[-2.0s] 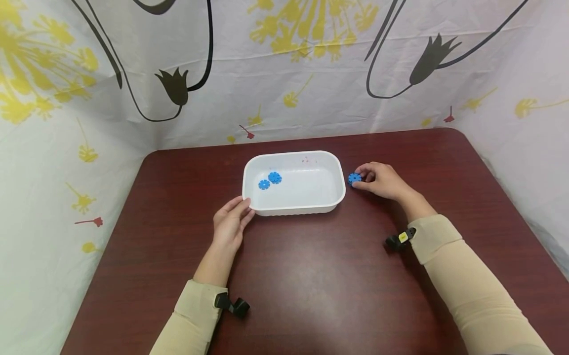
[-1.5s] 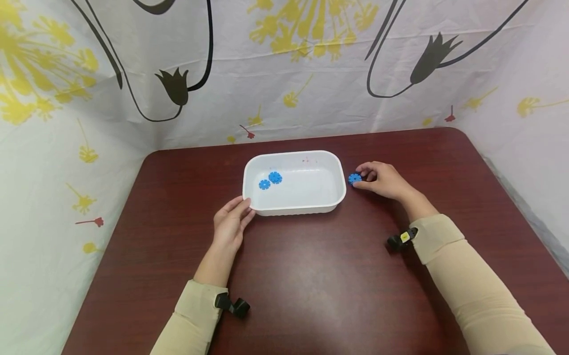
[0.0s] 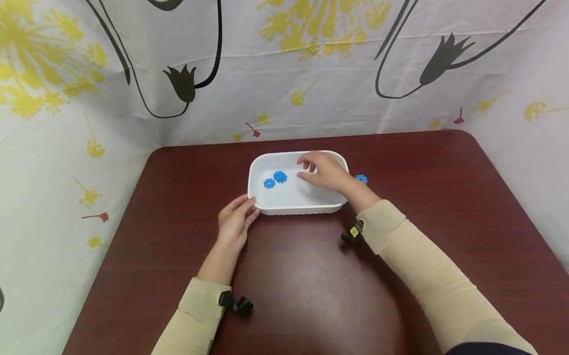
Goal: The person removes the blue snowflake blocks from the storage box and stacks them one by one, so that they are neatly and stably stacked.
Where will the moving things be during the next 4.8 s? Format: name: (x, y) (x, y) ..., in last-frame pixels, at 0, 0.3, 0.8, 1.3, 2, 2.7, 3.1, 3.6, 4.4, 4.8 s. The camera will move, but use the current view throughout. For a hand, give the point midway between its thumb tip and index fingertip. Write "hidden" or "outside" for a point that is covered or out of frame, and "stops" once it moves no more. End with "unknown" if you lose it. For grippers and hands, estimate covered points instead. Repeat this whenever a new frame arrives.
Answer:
blue snowflake block: (269, 183) (269, 183) (269, 183) (269, 184) (280, 191) (289, 187) (291, 182) (299, 174) (314, 165) (328, 159)
right hand: (303, 170) (294, 175) (284, 187) (276, 192) (285, 193) (293, 189) (296, 184) (304, 176) (319, 168) (333, 163)

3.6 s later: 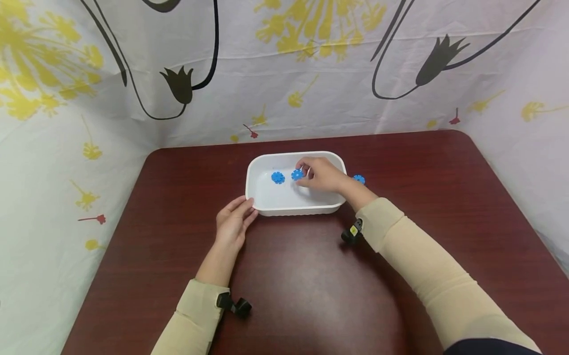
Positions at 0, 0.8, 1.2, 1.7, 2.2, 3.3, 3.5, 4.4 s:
blue snowflake block: (297, 175) (312, 165) (325, 160) (343, 156) (353, 160) (358, 178) stops
right hand: (302, 177) (317, 169) (330, 163) (347, 158) (358, 162) (363, 180) (364, 181) (346, 156)

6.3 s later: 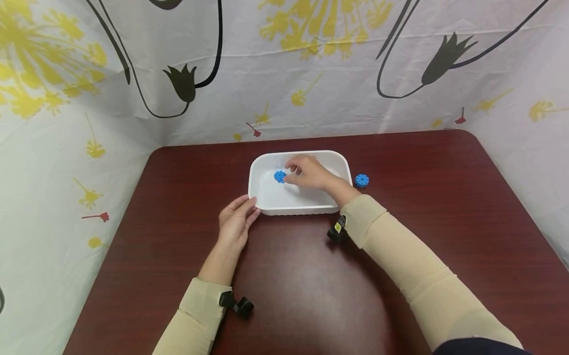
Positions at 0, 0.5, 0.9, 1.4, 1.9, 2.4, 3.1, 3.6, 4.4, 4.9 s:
blue snowflake block: (280, 177) (280, 176) (284, 180) (289, 182) (294, 182) (296, 182) (301, 174) (310, 169) (333, 161) (348, 162)
right hand: (290, 174) (289, 180) (291, 185) (294, 183) (300, 183) (300, 183) (306, 176) (315, 172) (338, 164) (353, 164)

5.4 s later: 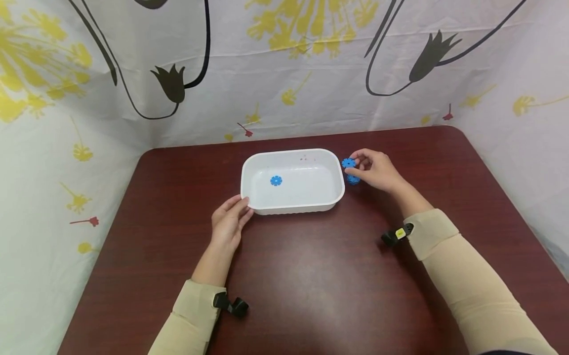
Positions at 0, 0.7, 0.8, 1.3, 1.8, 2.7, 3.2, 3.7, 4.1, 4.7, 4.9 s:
blue snowflake block: (349, 164) (354, 174) stops
blue snowflake block: (276, 180) (276, 180) (276, 180) (276, 180) (276, 180) (276, 180) (276, 180) (282, 183) (285, 185) (289, 183) (291, 182)
right hand: (354, 165) (360, 175) (360, 176) (359, 172) (339, 149) (293, 170) (286, 183) (287, 187) (289, 186) (293, 186) (295, 186)

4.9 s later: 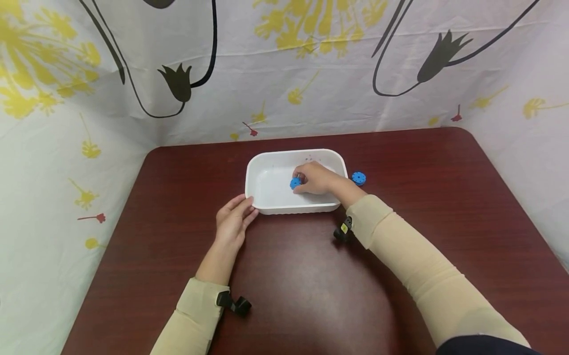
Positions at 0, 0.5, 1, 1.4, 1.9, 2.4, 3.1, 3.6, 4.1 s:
blue snowflake block: (296, 182) (300, 177) (305, 169) (314, 161) (325, 154) (340, 152) (356, 158) (359, 168) (360, 174)
right hand: (299, 186) (303, 180) (308, 172) (317, 163) (328, 157) (343, 155) (359, 160) (363, 169) (364, 175)

